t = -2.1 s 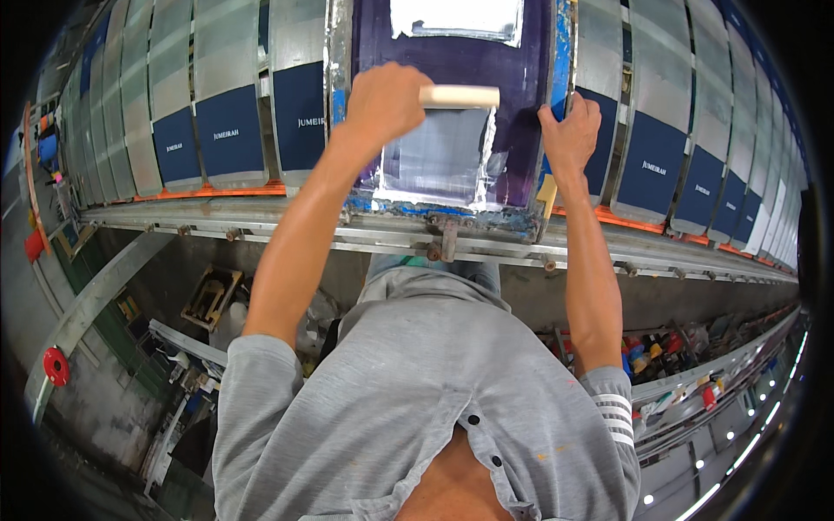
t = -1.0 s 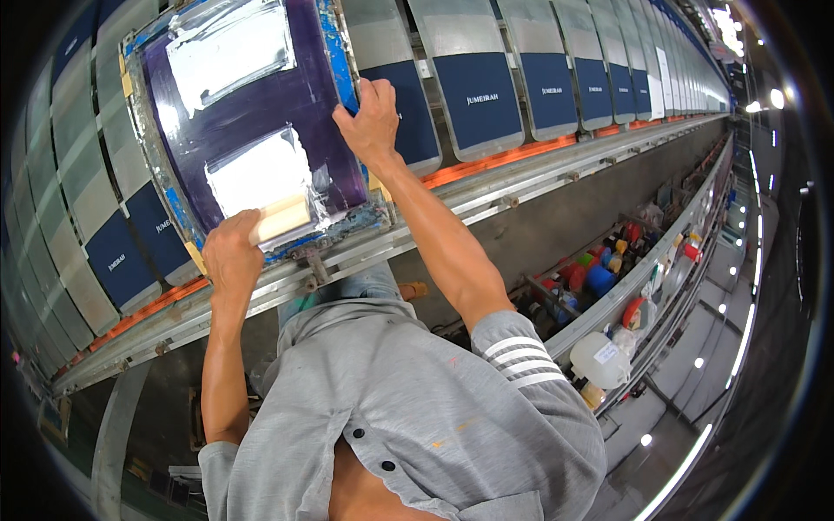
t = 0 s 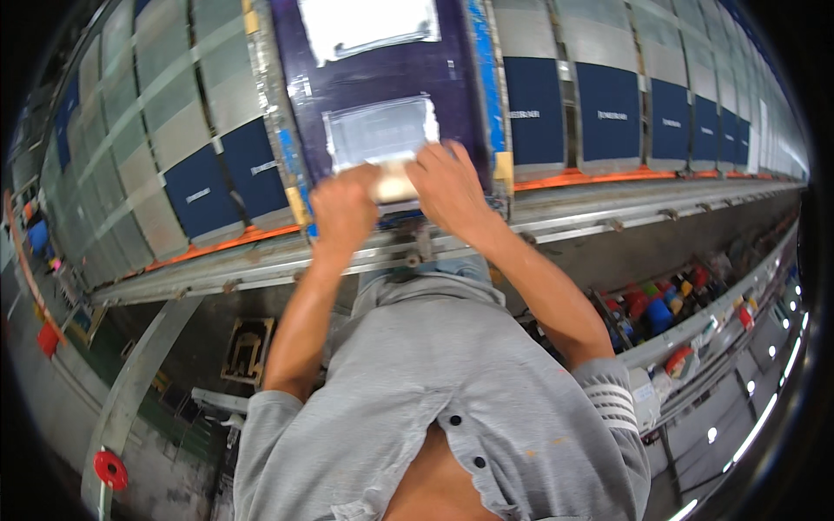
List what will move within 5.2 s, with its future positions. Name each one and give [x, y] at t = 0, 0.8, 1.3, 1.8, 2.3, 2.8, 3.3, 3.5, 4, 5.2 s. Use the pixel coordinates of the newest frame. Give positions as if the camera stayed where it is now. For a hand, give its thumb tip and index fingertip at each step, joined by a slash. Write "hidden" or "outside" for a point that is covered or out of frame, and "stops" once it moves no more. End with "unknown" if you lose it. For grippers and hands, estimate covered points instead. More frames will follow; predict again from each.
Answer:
wooden-handled squeegee: [394, 185] [394, 180] [393, 204] [379, 112] [406, 198] [398, 191] [426, 187] [416, 171] [401, 208] [399, 210]
purple screen printing frame: [378, 78] [378, 78] [378, 78] [378, 74] [389, 72] [374, 70] [412, 64] [372, 80] stops
left hand: [361, 186]/[377, 169] [364, 184]/[379, 173] [362, 217]/[375, 201] [347, 137]/[351, 125] [381, 204]/[392, 184] [370, 201]/[381, 187] [405, 190]/[411, 187] [386, 181]/[390, 172] [377, 211]/[388, 194] [375, 215]/[384, 209]
right hand: [425, 180]/[414, 173] [427, 181]/[418, 175] [422, 207]/[426, 175] [486, 90]/[507, 70] [496, 87]/[515, 68] [484, 90]/[505, 69] [512, 82]/[533, 63] [446, 104]/[456, 74] [430, 205]/[411, 189] [415, 220]/[409, 196]

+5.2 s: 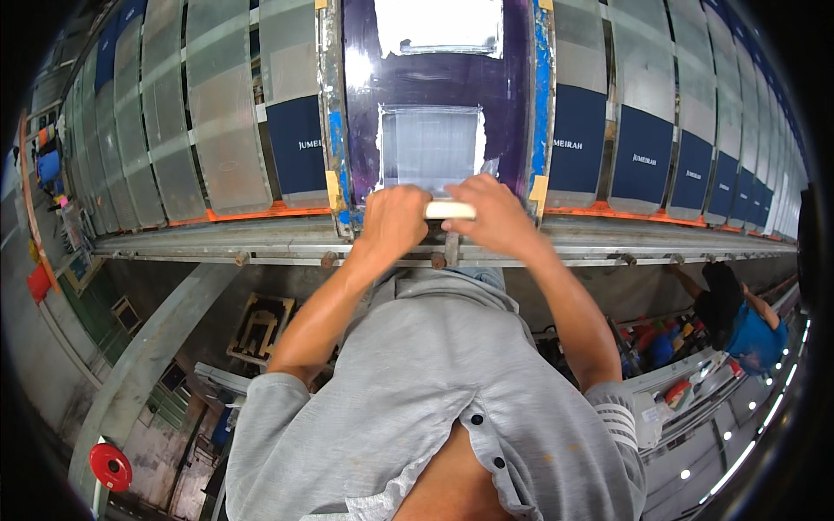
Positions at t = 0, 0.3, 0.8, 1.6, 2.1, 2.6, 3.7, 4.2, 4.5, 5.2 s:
wooden-handled squeegee: [438, 210] [438, 170] [440, 196] [429, 189] [426, 188] [410, 164] [398, 149] [390, 168] [387, 122] [283, 192]
purple screen printing frame: [437, 81] [436, 78] [442, 80] [426, 66] [418, 73] [393, 80] [393, 80] [396, 78] [391, 74] [290, 77]
left hand: [414, 211]/[423, 206] [411, 179]/[412, 168] [413, 190]/[428, 176] [400, 191]/[410, 183] [404, 191]/[414, 181] [382, 167]/[396, 155] [369, 148]/[385, 139] [363, 177]/[365, 166] [349, 133]/[369, 112] [271, 194]/[275, 177]
right hand: [452, 222]/[450, 197] [524, 115]/[559, 98] [540, 110]/[564, 93] [529, 104]/[553, 87] [503, 101]/[532, 80] [431, 163]/[427, 155] [425, 146]/[412, 141] [491, 117]/[524, 104] [494, 108]/[518, 95] [376, 101]/[399, 91]

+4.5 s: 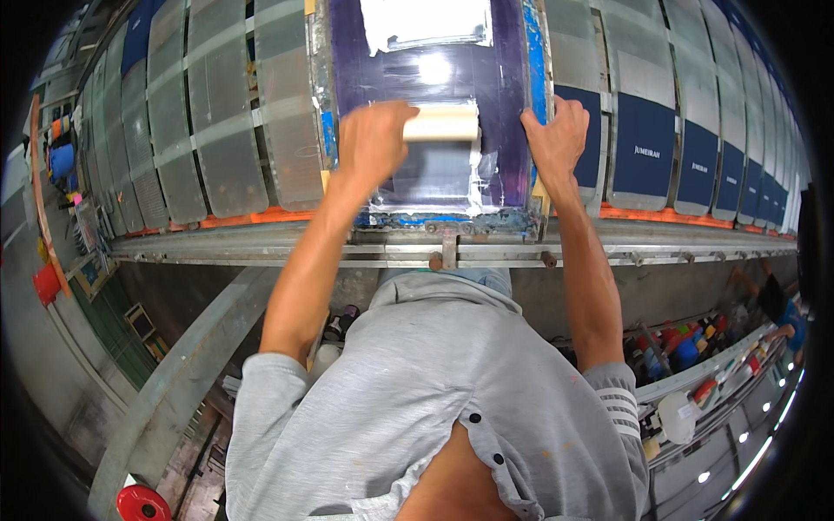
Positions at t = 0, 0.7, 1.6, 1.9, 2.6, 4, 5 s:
wooden-handled squeegee: [427, 124] [314, 198] [240, 227] [212, 249] [195, 270] [163, 259] [207, 275]
purple screen printing frame: [430, 76] [332, 72] [282, 97] stops
left hand: [389, 135]/[409, 113] [304, 199]/[309, 181] [229, 225]/[235, 214] [209, 243]/[208, 231] [197, 258]/[192, 246] [168, 249]/[165, 240] [207, 279]/[194, 257]
right hand: [531, 111]/[553, 98] [418, 102]/[442, 91] [411, 194]/[422, 187] [575, 244]/[567, 258] [579, 258]/[570, 271] [484, 262]/[488, 274] [474, 219]/[475, 238]

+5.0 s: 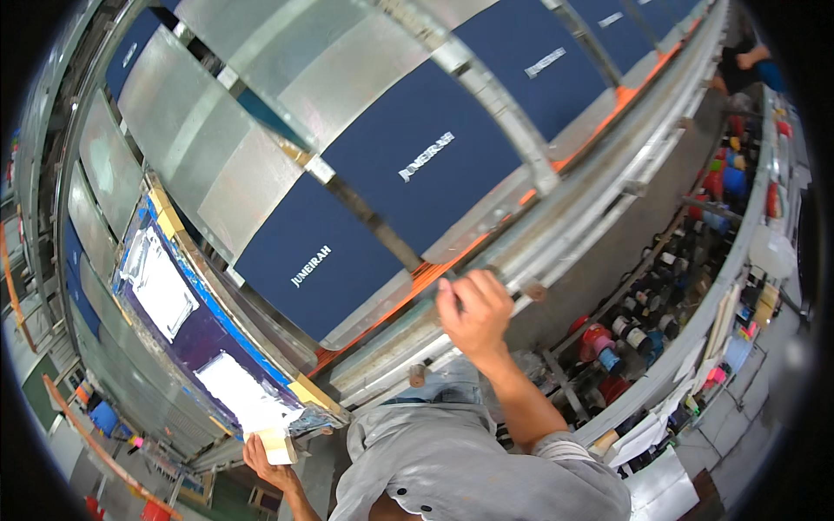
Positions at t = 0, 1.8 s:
wooden-handled squeegee: [274, 447] [295, 463]
left hand: [276, 450]/[255, 437] [501, 380]/[473, 360]
right hand: [444, 283]/[457, 299] [666, 178]/[664, 189]

